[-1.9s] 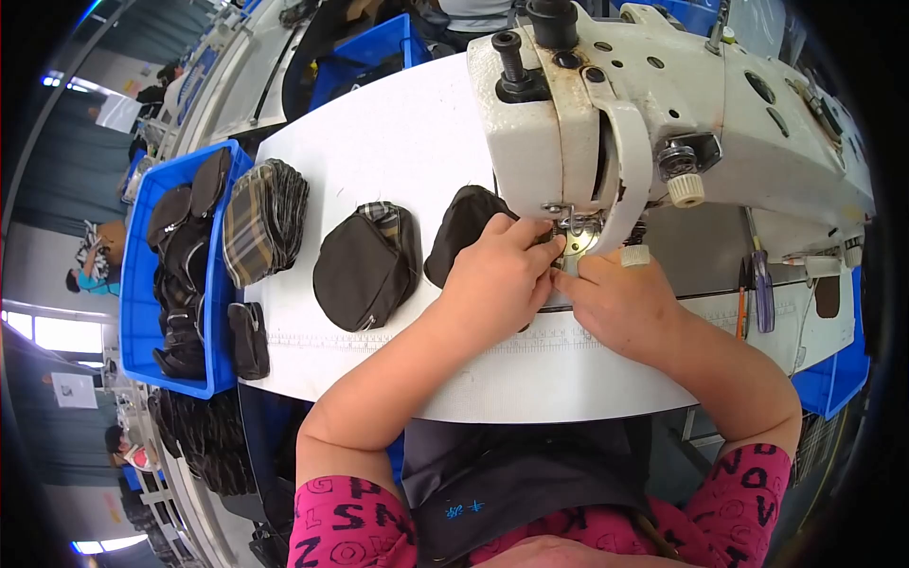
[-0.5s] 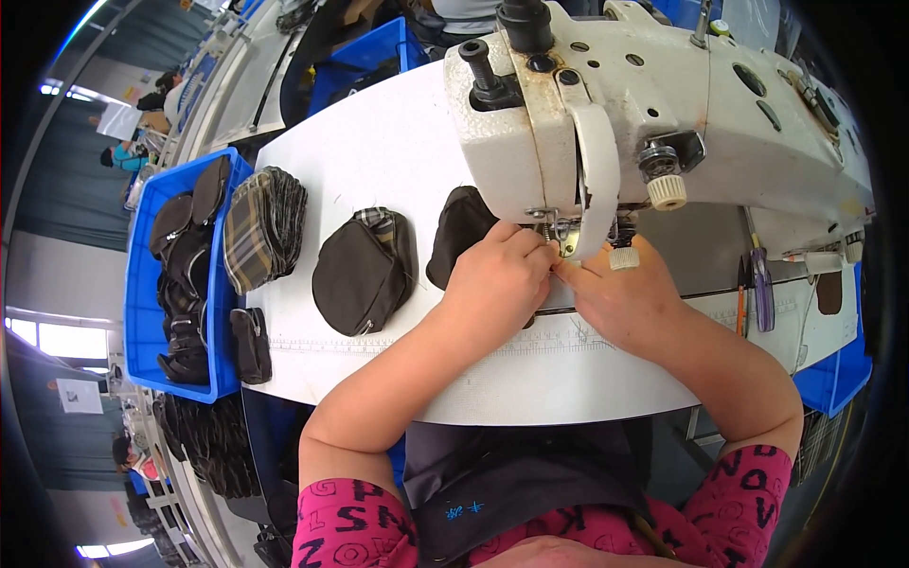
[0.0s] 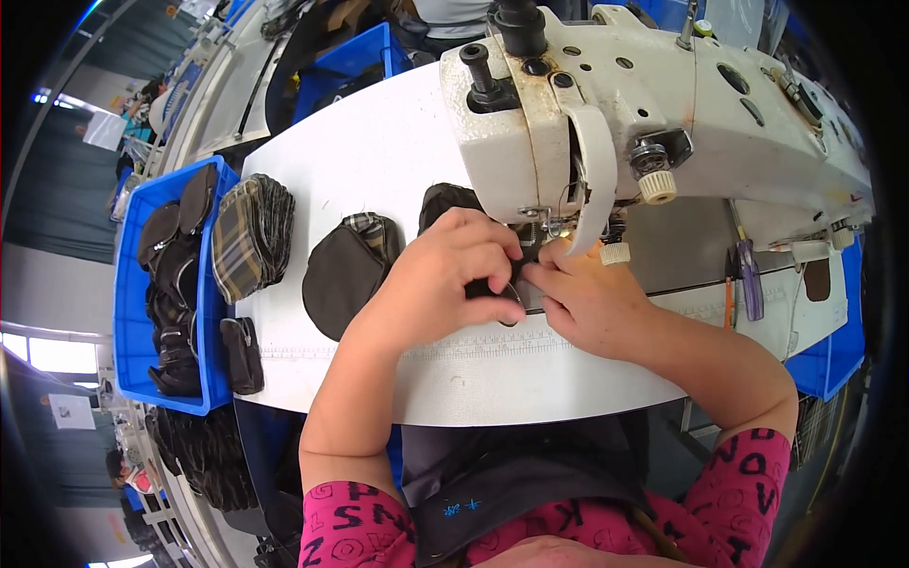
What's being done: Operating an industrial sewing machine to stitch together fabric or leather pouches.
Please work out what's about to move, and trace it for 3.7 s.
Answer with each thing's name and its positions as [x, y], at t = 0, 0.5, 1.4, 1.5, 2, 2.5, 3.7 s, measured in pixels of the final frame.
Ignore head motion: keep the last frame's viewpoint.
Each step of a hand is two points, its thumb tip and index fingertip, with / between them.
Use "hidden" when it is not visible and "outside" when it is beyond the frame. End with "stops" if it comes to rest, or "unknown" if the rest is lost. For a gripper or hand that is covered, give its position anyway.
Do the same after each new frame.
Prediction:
left hand: [512, 302]/[493, 279] [517, 303]/[532, 281] [508, 282]/[522, 254] [502, 269]/[516, 245] [520, 287]/[534, 269] [524, 283]/[532, 267] [529, 297]/[543, 279]
right hand: [553, 298]/[535, 278] [556, 310]/[536, 296] [546, 333]/[532, 323] [545, 337]/[532, 326] [558, 336]/[555, 324] [558, 347]/[548, 324] [554, 360]/[542, 330]

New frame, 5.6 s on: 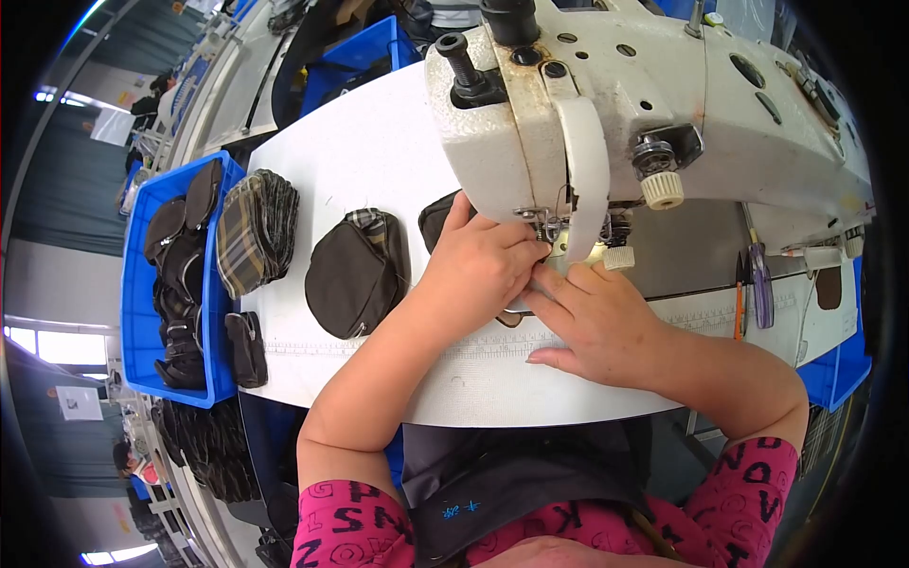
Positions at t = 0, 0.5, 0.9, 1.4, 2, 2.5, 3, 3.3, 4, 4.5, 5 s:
dark brown zippered pouch: [469, 239] [461, 233] [462, 238] [463, 242] [464, 250] [466, 248] [502, 282] [508, 283] [512, 288] stops
left hand: [523, 265]/[539, 250] [525, 272]/[546, 246] [526, 266]/[539, 239] [527, 268]/[538, 245] [527, 266]/[544, 242] [534, 269]/[538, 239] [511, 248]/[531, 235] [518, 256]/[534, 244] [526, 248]/[525, 241] [529, 241]/[527, 225] [534, 255]/[534, 243]
right hand: [540, 361]/[527, 294] [541, 354]/[542, 298] [546, 346]/[545, 291] [546, 345]/[546, 294] [546, 337]/[552, 287] [552, 329]/[558, 283] [570, 302]/[571, 290] [571, 313]/[567, 300] [567, 323]/[542, 301] [567, 298]/[547, 275] [564, 302]/[559, 294]

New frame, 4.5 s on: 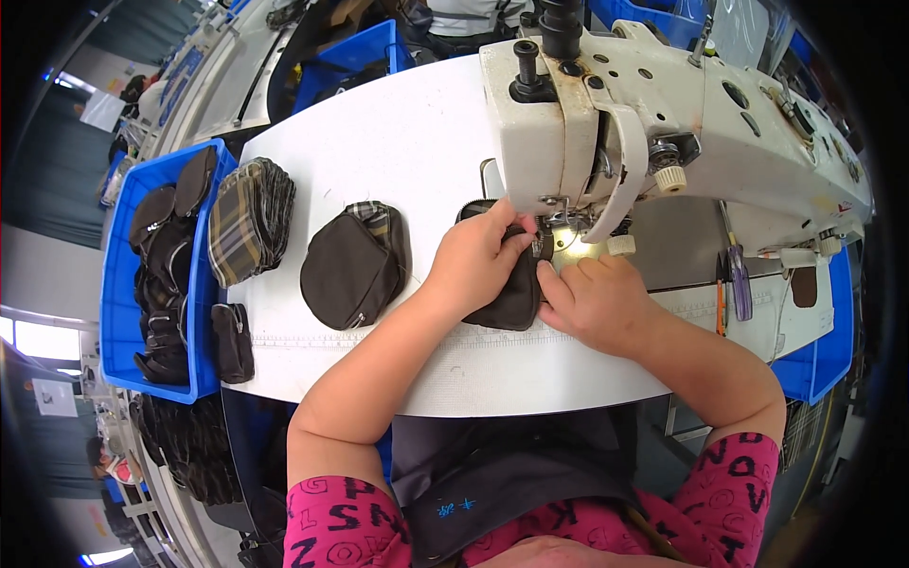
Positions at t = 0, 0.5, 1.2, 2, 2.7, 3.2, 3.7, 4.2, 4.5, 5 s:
dark brown zippered pouch: [507, 280] [512, 285] [491, 280] [497, 282] [511, 268] [508, 260] [508, 250] [499, 243] [498, 232] [494, 226]
left hand: [525, 239]/[523, 223] [531, 251]/[530, 240] [491, 234]/[488, 208] [494, 230]/[495, 205] [527, 274]/[534, 253] [527, 274]/[532, 244] [524, 276]/[534, 254] [526, 273]/[534, 255] [522, 258]/[528, 241] [523, 252]/[526, 236]
right hand: [560, 293]/[542, 270] [557, 296]/[553, 289] [565, 318]/[541, 281] [576, 320]/[553, 283] [576, 313]/[550, 272] [575, 302]/[548, 262] [578, 295]/[557, 266] [581, 285]/[554, 254] stops

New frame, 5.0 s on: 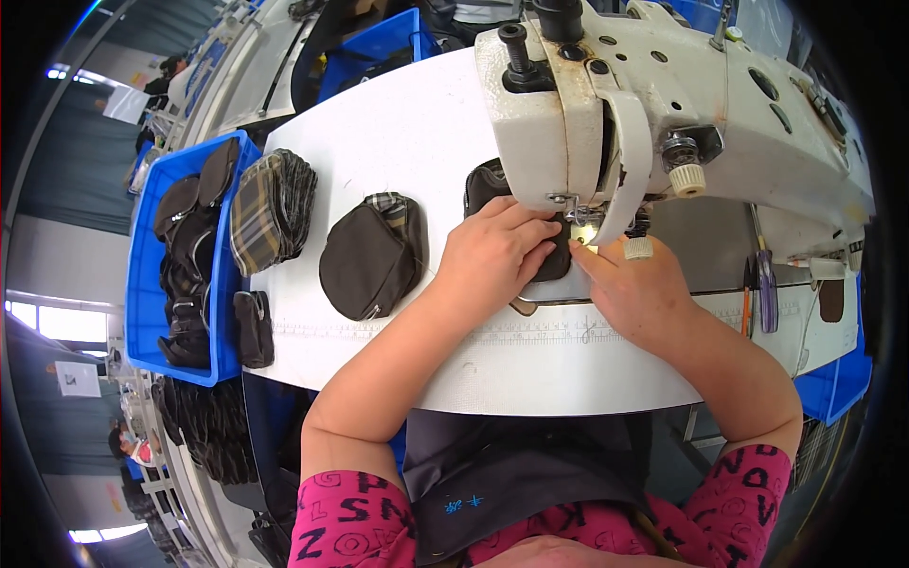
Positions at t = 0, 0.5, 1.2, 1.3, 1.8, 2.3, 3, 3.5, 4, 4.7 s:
dark brown zippered pouch: [514, 220] [504, 223] [452, 386] [361, 365] [266, 305] [256, 326] [247, 334] stops
plaid fabric panel: [267, 212] [267, 212] [267, 212] [267, 212] [267, 212] [267, 212] [269, 203] [262, 178] [529, 302] [510, 308]
left hand: [544, 248]/[548, 231] [557, 263]/[547, 236] [435, 361]/[422, 345] [344, 345]/[341, 331] [262, 305]/[257, 301] [248, 323]/[233, 305] [279, 224]/[255, 214] [247, 196]/[255, 201] [529, 331]/[516, 275] [336, 266]/[314, 273]
right hand: [604, 282]/[579, 250] [600, 267]/[580, 248] [595, 245]/[579, 228] [597, 242]/[582, 226] [598, 239]/[583, 222] [598, 242]/[582, 226] [595, 245]/[582, 227] [595, 247]/[581, 229] [599, 278]/[586, 254] [535, 376]/[537, 333]

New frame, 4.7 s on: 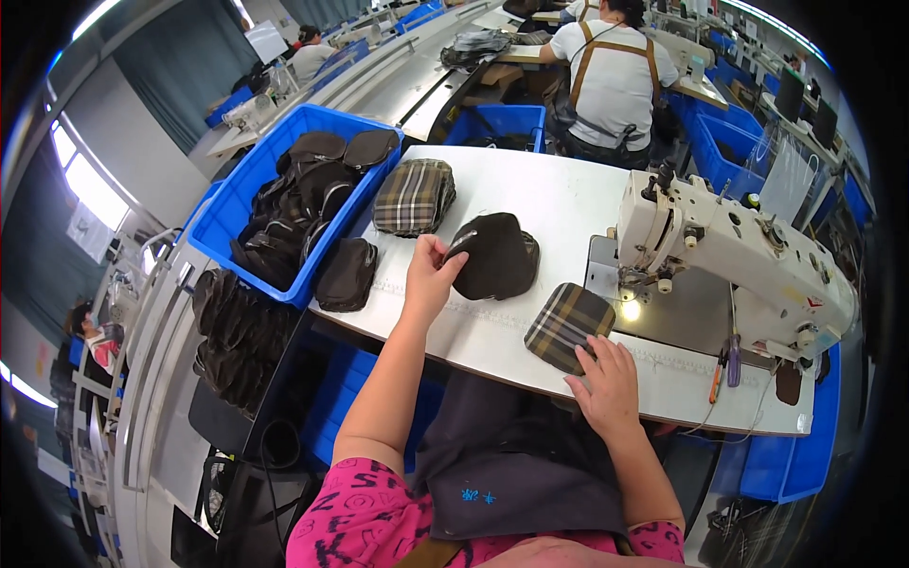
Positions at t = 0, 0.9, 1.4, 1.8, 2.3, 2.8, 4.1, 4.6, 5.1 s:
dark brown zippered pouch: [487, 254] [558, 426] [559, 436] [557, 434] [562, 430] [555, 439] [534, 427] [528, 432] [528, 417]
left hand: [463, 255]/[443, 252] [564, 411]/[557, 407] [578, 413]/[561, 406] [569, 403]/[547, 409] [574, 394]/[551, 401] [568, 424]/[548, 416] [535, 406]/[529, 414] [524, 411]/[535, 403] [518, 387]/[517, 396]
right hand: [571, 382]/[583, 348] [576, 426]/[574, 421] [568, 419]/[572, 413] [575, 430]/[578, 419] [578, 423]/[583, 420] [570, 435]/[567, 435] [551, 431]/[558, 432] [546, 433]/[560, 438] [580, 386]/[589, 364]

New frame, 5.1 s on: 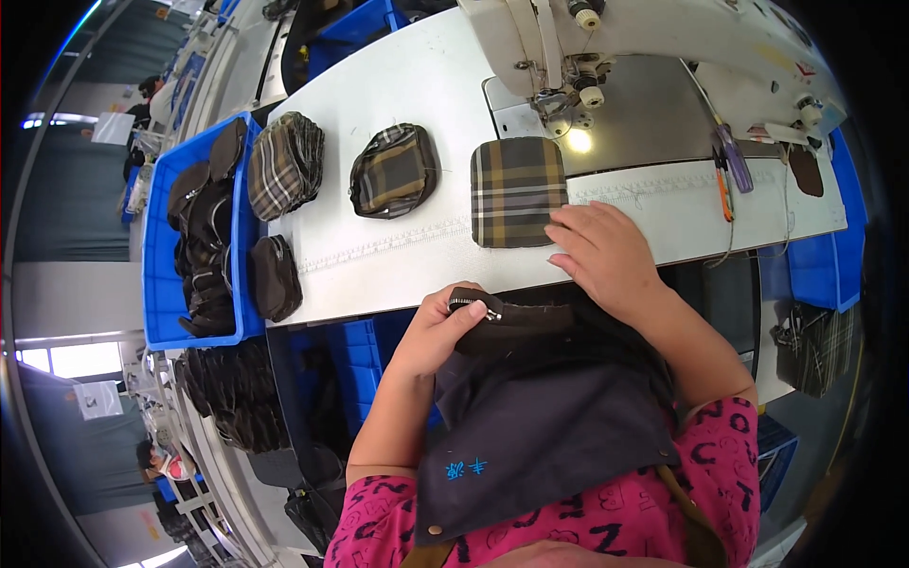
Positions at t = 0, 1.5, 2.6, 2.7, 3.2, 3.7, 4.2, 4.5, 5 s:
dark brown zippered pouch: [514, 327] [495, 209] [498, 213] [498, 214] [499, 211] [501, 213] [502, 211] [503, 183] [500, 165]
left hand: [482, 304]/[490, 309] [520, 154]/[512, 145] [519, 154]/[512, 147] [517, 158]/[509, 148] [519, 153]/[511, 144] [520, 153]/[512, 142] [519, 151]/[511, 134] [512, 117]/[513, 109] [517, 95]/[523, 74]
right hand: [558, 264]/[553, 234] [563, 240]/[547, 221] [554, 255]/[548, 233] [555, 253]/[549, 234] [561, 259]/[548, 228] [559, 258]/[550, 225] [562, 258]/[552, 228] [569, 212]/[558, 190] [566, 188]/[562, 177]

